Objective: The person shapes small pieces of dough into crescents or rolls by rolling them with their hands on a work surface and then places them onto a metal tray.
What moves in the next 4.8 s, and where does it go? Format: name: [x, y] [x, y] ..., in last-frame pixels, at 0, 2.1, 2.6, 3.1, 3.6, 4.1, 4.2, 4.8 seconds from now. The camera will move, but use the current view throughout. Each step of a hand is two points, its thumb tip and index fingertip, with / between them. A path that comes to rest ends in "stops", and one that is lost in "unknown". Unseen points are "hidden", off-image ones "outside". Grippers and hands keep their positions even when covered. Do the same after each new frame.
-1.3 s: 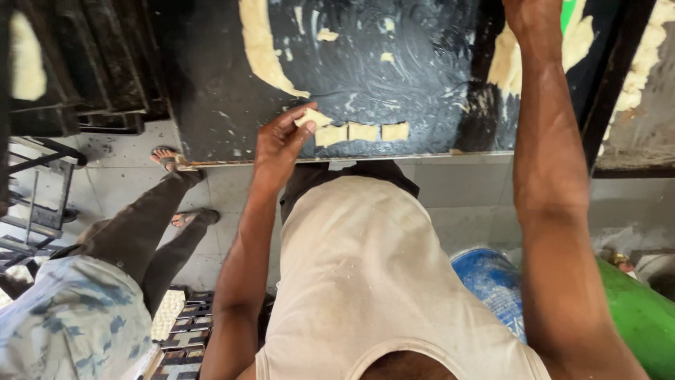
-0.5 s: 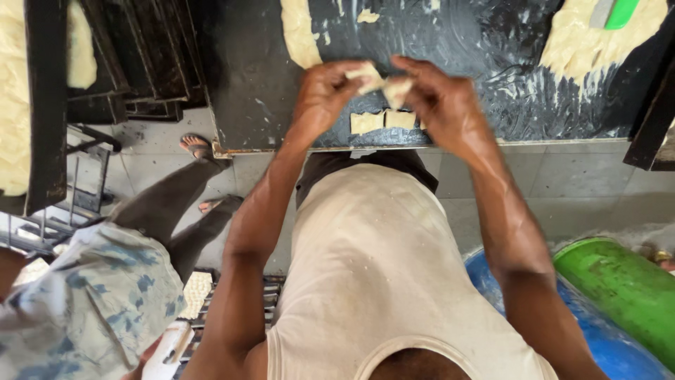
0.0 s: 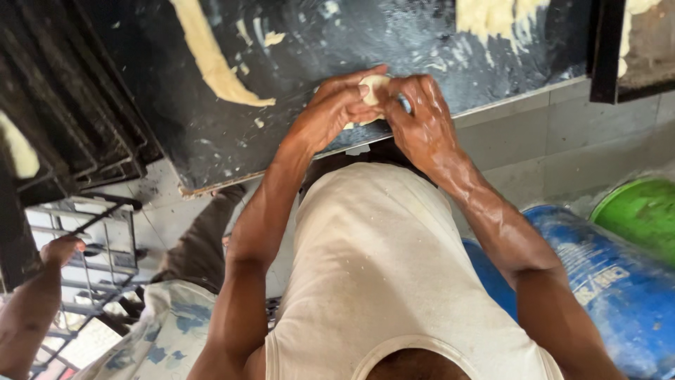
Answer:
small dough piece: hidden hidden [391, 91] [435, 87] [491, 75] [669, 53] [636, 50] hidden
small dough piece: [302, 137] [302, 137] [302, 137] [302, 137] [302, 137] [302, 137] [293, 135] [234, 121]
small dough piece: hidden hidden [355, 40] [355, 40] [355, 40] [355, 40] [355, 40] [299, 44]
right hand: [389, 104]/[382, 87] [334, 50]/[324, 40] [391, 93]/[403, 66] [427, 106]/[437, 87] [465, 109]/[470, 88] [641, 62]/[648, 61] [637, 60]/[641, 59] [304, 49]/[299, 38]

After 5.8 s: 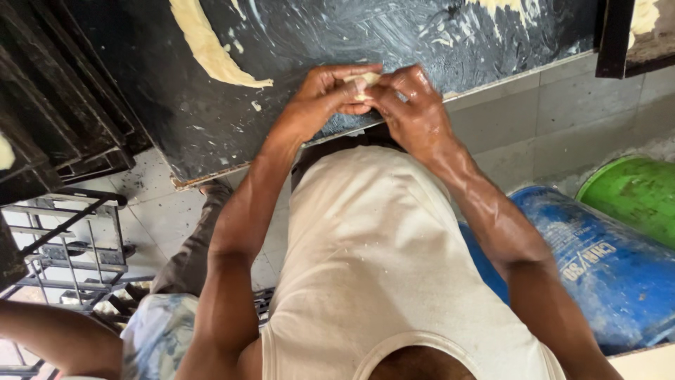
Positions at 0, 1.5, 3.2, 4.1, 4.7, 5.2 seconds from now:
long dough strip: hidden hidden outside [427, 76] [479, 51] [447, 33]
small dough piece: [362, 85] [604, 62] hidden hidden hidden hidden
left hand: [358, 89]/[375, 63] [516, 46]/[540, 27] [473, 10]/outside [365, 92]/[357, 87] [344, 89]/[335, 81] [302, 91]/[296, 76]
right hand: [377, 93]/[372, 85] [616, 69]/[614, 71] outside [475, 88]/[520, 22] [374, 141]/[380, 75] outside

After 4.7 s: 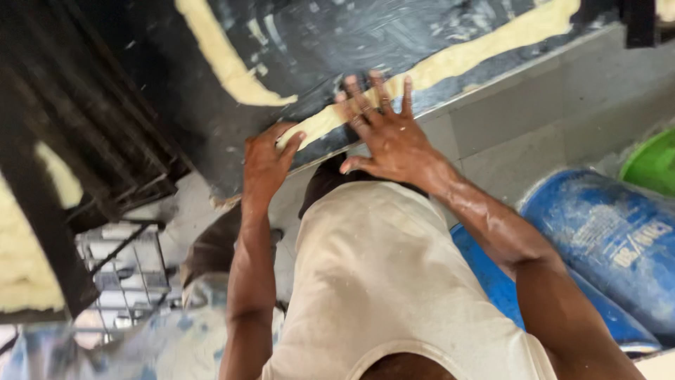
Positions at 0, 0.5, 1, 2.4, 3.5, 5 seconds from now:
green-handled dough scraper: hidden hidden [211, 110] outside hidden hidden
long dough strip: [427, 72] [377, 73] [372, 75] hidden hidden hidden
small dough piece: hidden hidden hidden [347, 78] [416, 6] [430, 15]
left hand: [304, 130]/[297, 122] [264, 142]/[256, 130] [248, 149]/[241, 136] [346, 66]/[332, 61] [422, 13]/outside [413, 29]/outside
right hand: [342, 171]/[339, 108] [327, 26]/[310, 5] [253, 106]/[232, 86] outside outside [434, 36]/[430, 25]

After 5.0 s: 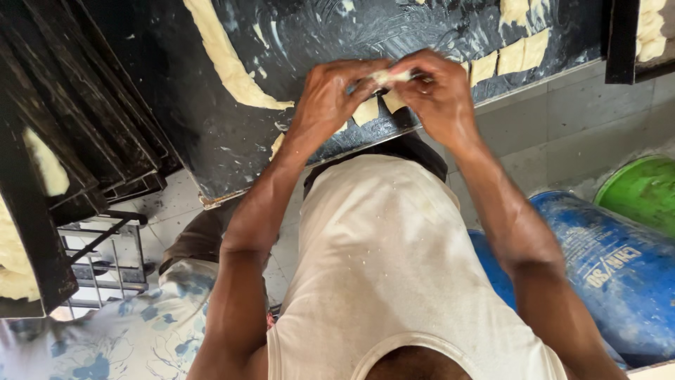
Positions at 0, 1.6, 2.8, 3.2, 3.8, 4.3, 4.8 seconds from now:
small dough piece: hidden hidden [345, 63] [353, 85] [501, 38] hidden hidden
small dough piece: hidden hidden hidden hidden hidden [521, 30] [480, 42]
left hand: [375, 84]/[386, 60] [459, 93]/[473, 73] [346, 88]/[346, 43] [352, 83]/[366, 57] [490, 35]/[502, 25] outside [452, 70]/[468, 55]

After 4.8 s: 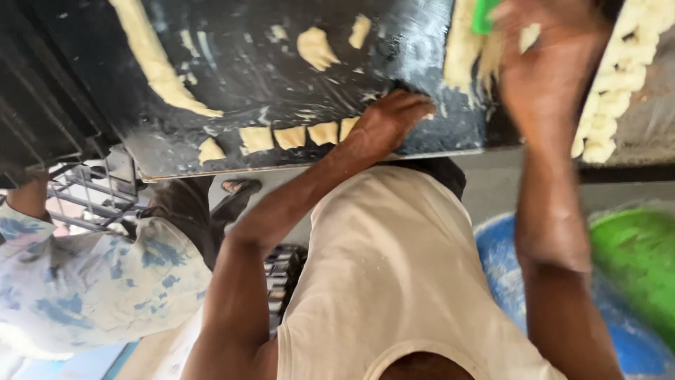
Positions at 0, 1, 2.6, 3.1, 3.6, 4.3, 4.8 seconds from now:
small dough piece: [426, 112] [237, 155] [494, 122] hidden hidden hidden hidden
small dough piece: hidden hidden hidden [376, 135] [376, 135] [362, 49] [371, 61]
left hand: [410, 123]/[427, 112] [265, 129]/[275, 104] [452, 112]/[475, 98] [377, 65]/[392, 50] [338, 141]/[345, 125] [341, 56]/[341, 39] [301, 135]/[313, 114]

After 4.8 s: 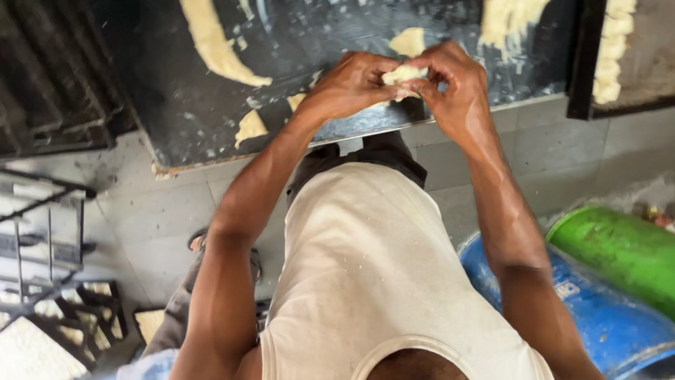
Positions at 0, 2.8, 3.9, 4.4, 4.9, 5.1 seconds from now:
small dough piece: hidden [345, 43] [477, 80] hidden hidden hidden
small dough piece: hidden [371, 96] [371, 96] [371, 96] [370, 90] [354, 74]
left hand: [401, 90]/[406, 72] [334, 40]/[344, 35] [466, 88]/[473, 68] [565, 25]/outside [368, 103]/[381, 90] [341, 83]/[353, 72]
right hand: [412, 80]/[413, 63] outside [485, 82]/[490, 67] unknown

